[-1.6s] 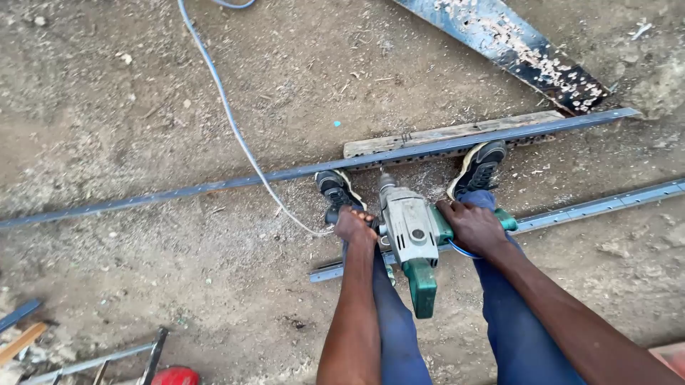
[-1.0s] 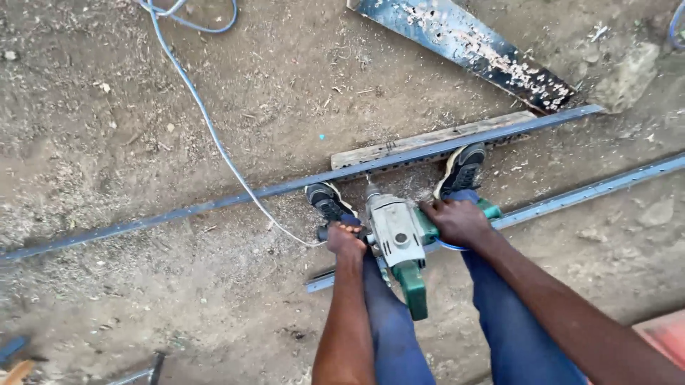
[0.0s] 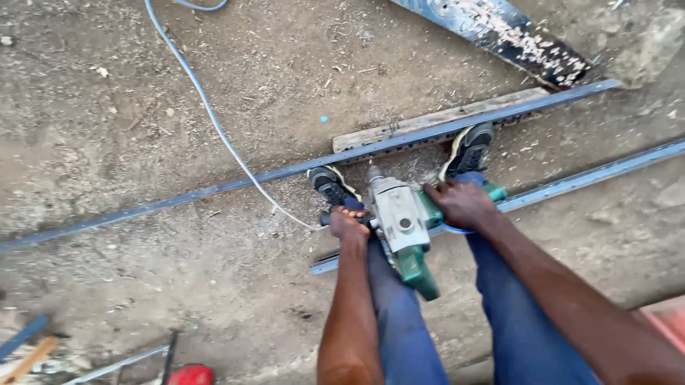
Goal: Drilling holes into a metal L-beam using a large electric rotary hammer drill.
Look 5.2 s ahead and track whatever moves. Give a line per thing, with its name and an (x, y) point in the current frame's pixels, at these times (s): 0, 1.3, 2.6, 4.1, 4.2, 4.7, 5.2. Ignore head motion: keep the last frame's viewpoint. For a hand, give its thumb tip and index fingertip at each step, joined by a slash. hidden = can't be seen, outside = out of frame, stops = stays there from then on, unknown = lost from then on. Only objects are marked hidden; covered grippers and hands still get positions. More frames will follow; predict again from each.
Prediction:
grey and green electric drill: (402, 221) (399, 215) (395, 220) (448, 210) (451, 210) (456, 214) (449, 205)
left hand: (339, 210)/(340, 214) (340, 205)/(341, 211) (331, 205)/(336, 204) (386, 185)/(388, 189) (385, 184)/(388, 187) (392, 194)/(393, 201) (380, 190)/(381, 196)
right hand: (445, 209)/(427, 186) (441, 208)/(427, 183) (446, 209)/(426, 188) (495, 207)/(481, 181) (496, 205)/(483, 181) (498, 208)/(482, 177) (499, 196)/(481, 166)

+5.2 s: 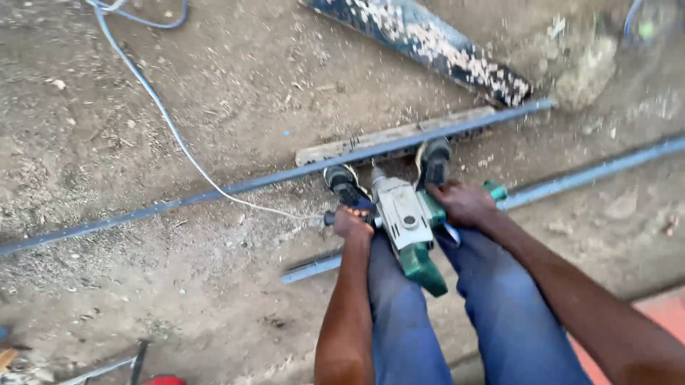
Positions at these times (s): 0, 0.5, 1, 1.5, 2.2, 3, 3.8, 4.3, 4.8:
grey and green electric drill: (406, 219) (413, 219) (410, 217) (411, 217) (409, 210) (410, 198) (405, 204) (435, 232) (429, 218)
left hand: (343, 205)/(344, 211) (347, 208)/(352, 213) (349, 206)/(352, 213) (349, 204)/(349, 211) (345, 213)/(349, 211) (348, 197)/(353, 201) (352, 203)/(355, 206) (363, 204)/(370, 213) (367, 199)/(369, 203)
right hand: (448, 212)/(432, 183) (449, 215)/(435, 185) (455, 215)/(439, 187) (456, 214)/(438, 188) (457, 209)/(440, 181) (458, 204)/(444, 178) (448, 184)/(434, 173) (477, 231)/(457, 200) (473, 222)/(451, 189)

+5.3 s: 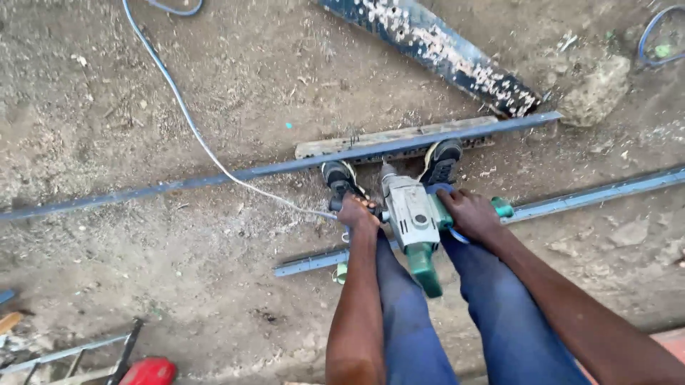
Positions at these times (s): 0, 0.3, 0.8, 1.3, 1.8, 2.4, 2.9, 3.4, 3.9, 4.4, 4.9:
grey and green electric drill: (413, 218) (414, 212) (419, 209) (419, 215) (420, 211) (418, 210) (417, 209) (422, 208) (417, 202) (438, 223) (465, 223)
left hand: (350, 197)/(352, 200) (347, 202)/(351, 200) (353, 199)/(355, 198) (347, 205)/(354, 202) (348, 205)/(352, 207) (352, 217)/(354, 214) (377, 225)/(373, 211) (382, 224)/(374, 211) (367, 227)/(366, 215) (362, 210)/(366, 208) (402, 184)/(405, 189)
right hand: (455, 222)/(441, 194) (452, 216)/(439, 189) (457, 207)/(442, 180) (457, 210)/(438, 184) (457, 204)/(442, 180) (457, 207)/(445, 181) (456, 205)/(444, 179) (455, 204)/(442, 178) (457, 196)/(443, 176) (480, 228)/(460, 201) (511, 236)/(497, 204)

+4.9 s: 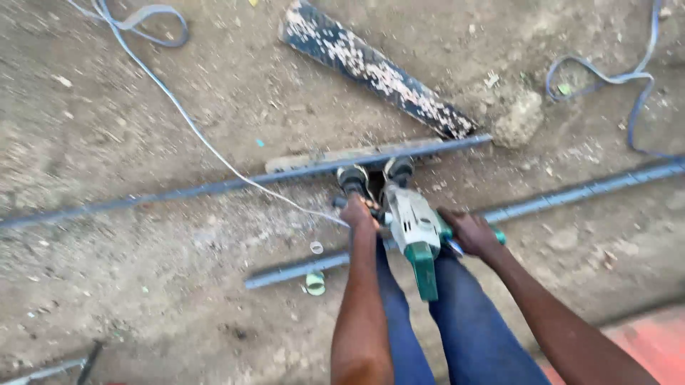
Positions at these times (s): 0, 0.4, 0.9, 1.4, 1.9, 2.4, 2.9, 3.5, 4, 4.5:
grey and green electric drill: (414, 225) (422, 208) (419, 203) (416, 203) (415, 206) (420, 206) (420, 203) (413, 207) (415, 205) (419, 204)
left hand: (359, 191)/(362, 195) (366, 184)/(366, 187) (362, 184)/(363, 184) (357, 189)/(358, 192) (362, 192)/(364, 195) (360, 196)/(362, 197) (359, 200)/(360, 203) (355, 206)/(357, 211) stops
right hand: (452, 235)/(441, 208) (457, 215)/(445, 192) (451, 212)/(440, 188) (451, 205)/(438, 183) (453, 201)/(438, 180) stops

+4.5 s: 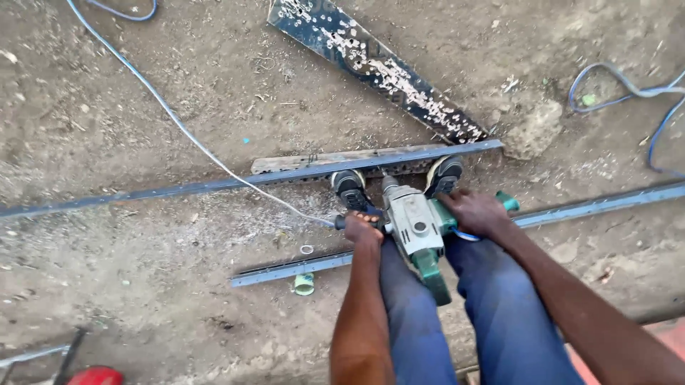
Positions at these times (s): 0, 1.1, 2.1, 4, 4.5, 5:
grey and green electric drill: (414, 226) (424, 232) (421, 228) (414, 221) (418, 218) (435, 268)
left hand: (348, 219)/(350, 221) (363, 204)/(364, 206) (370, 205)/(367, 206) (373, 229)/(369, 231) (358, 211)/(360, 217) (368, 229)/(372, 234)
right hand: (454, 226)/(438, 200) (461, 240)/(447, 211) (461, 222)/(451, 200) (463, 215)/(453, 197) (462, 211)/(447, 195) (476, 268)/(454, 232)

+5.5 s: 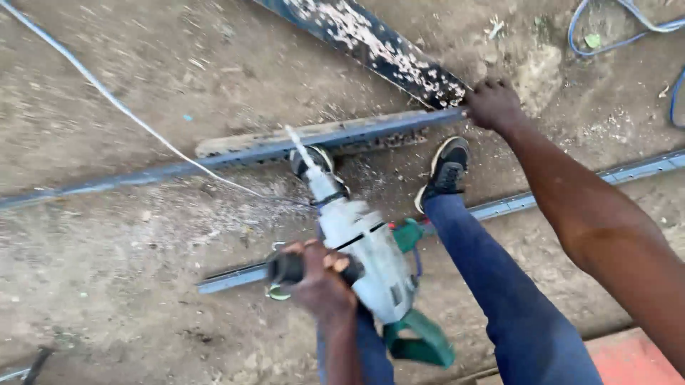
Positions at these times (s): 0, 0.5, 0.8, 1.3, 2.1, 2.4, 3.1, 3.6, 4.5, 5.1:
grey and green electric drill: (369, 262) (381, 278) (382, 269) (397, 255) (420, 197) (422, 199) (422, 207) (413, 203) (415, 198) (414, 195)
long blue-grey metal L-beam: (198, 166) (203, 168) (192, 176) (178, 169) stops
left hand: (316, 241)/(299, 256) (323, 287)/(318, 300) (325, 262)/(321, 278) (306, 220)/(306, 232) (348, 173)/(347, 176) (345, 173)/(346, 175) (346, 173)/(345, 176) (335, 175)/(336, 179) (336, 188)/(339, 186) (340, 189)/(344, 188)
right hand: (471, 115)/(466, 98) (447, 130)/(445, 122) (421, 128)/(419, 122) (457, 248)/(413, 207) (473, 210)/(452, 183) (472, 212)/(453, 187) (467, 217)/(450, 190) (467, 207)/(452, 175) (474, 196)/(451, 162) (471, 181)/(447, 151)

